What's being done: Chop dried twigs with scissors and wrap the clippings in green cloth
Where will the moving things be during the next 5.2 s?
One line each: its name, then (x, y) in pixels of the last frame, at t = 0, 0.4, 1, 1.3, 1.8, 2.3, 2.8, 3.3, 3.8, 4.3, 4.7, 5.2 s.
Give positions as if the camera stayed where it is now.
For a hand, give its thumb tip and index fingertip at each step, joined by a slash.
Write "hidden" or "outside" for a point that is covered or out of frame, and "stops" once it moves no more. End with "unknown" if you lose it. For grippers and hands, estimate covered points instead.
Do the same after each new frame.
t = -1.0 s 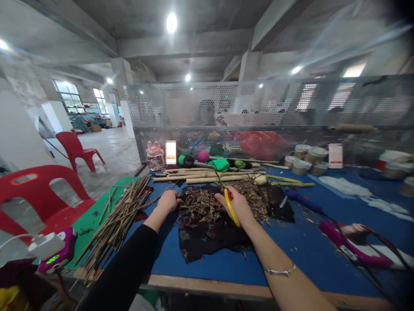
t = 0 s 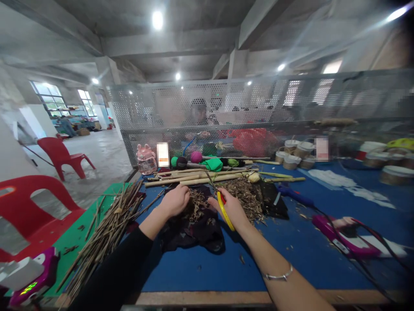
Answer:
scissors with yellow and red handles: (221, 202) (214, 210) (206, 220) (205, 221) (205, 221) (206, 221) (206, 220) (207, 222) (208, 219) (207, 221) stops
thin dried twig: hidden (195, 221) (191, 232) (193, 233) (199, 235) (199, 234) (197, 234) (196, 234) (195, 231) (196, 233) (195, 232) (195, 230)
left hand: (191, 193)/(191, 196) (190, 192)/(194, 200) (197, 205)/(197, 211) (196, 206)/(197, 212) (200, 210)/(201, 216) (197, 208)/(198, 213) (195, 210)/(198, 215) (196, 208)/(198, 213) (198, 209)/(198, 213) (198, 211)/(199, 216) (198, 208)/(198, 214) (198, 209)/(197, 218)
right hand: (210, 199)/(215, 192) (203, 214)/(206, 199) (195, 228)/(198, 202) (195, 227)/(197, 206) (194, 227)/(199, 204) (196, 224)/(200, 211) (196, 224)/(202, 218) (197, 225)/(202, 214) (198, 221)/(203, 214) (197, 224)/(203, 218) (198, 226)/(202, 209) (195, 226)/(199, 210)

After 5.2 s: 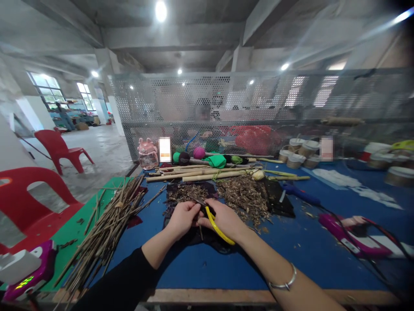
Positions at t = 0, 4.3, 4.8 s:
thin dried twig: (200, 225) (170, 242) (189, 215)
green cloth: (216, 161) (189, 230) (235, 102)
left hand: (203, 204)/(201, 214) (187, 203)/(192, 214) (190, 191)/(192, 195)
right hand: (199, 221)/(203, 205) (185, 250)/(162, 230) (225, 92)/(219, 100)

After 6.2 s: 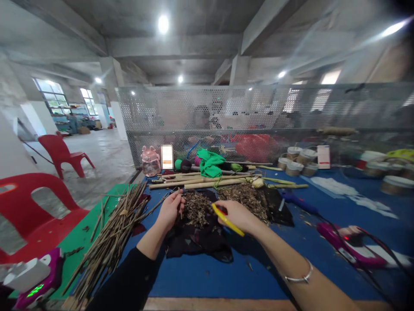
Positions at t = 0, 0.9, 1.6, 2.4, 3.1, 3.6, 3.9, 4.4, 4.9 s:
scissors with yellow and red handles: (219, 213) (210, 227) stops
thin dried twig: (180, 208) (198, 223) (198, 226) (197, 227) (198, 222) stops
left hand: (184, 194)/(184, 191) (202, 210)/(202, 214) (202, 209)/(202, 214) (199, 210)/(201, 213) (203, 211)/(202, 218) (206, 215)/(204, 215) (207, 214)/(205, 218) (205, 214)/(202, 217) (203, 213)/(202, 217)
right hand: (221, 219)/(214, 212) (201, 225)/(203, 205) (202, 226)/(204, 208) (202, 230)/(205, 208) (203, 225)/(206, 207) (201, 228)/(205, 205) (202, 226)/(203, 210) (200, 230)/(203, 209) (202, 228)/(207, 216)

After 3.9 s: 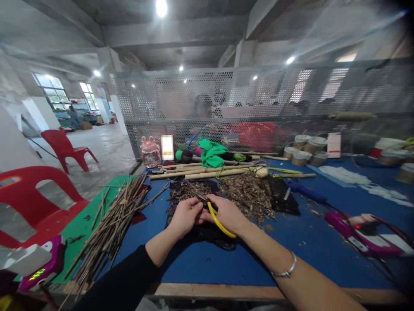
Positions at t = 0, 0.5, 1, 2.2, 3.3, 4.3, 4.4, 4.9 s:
right hand: (203, 215)/(204, 199) (201, 220)/(205, 198) (203, 217)/(208, 206) (203, 219)/(206, 201) (203, 217)/(209, 208) (201, 221)/(204, 199) stops

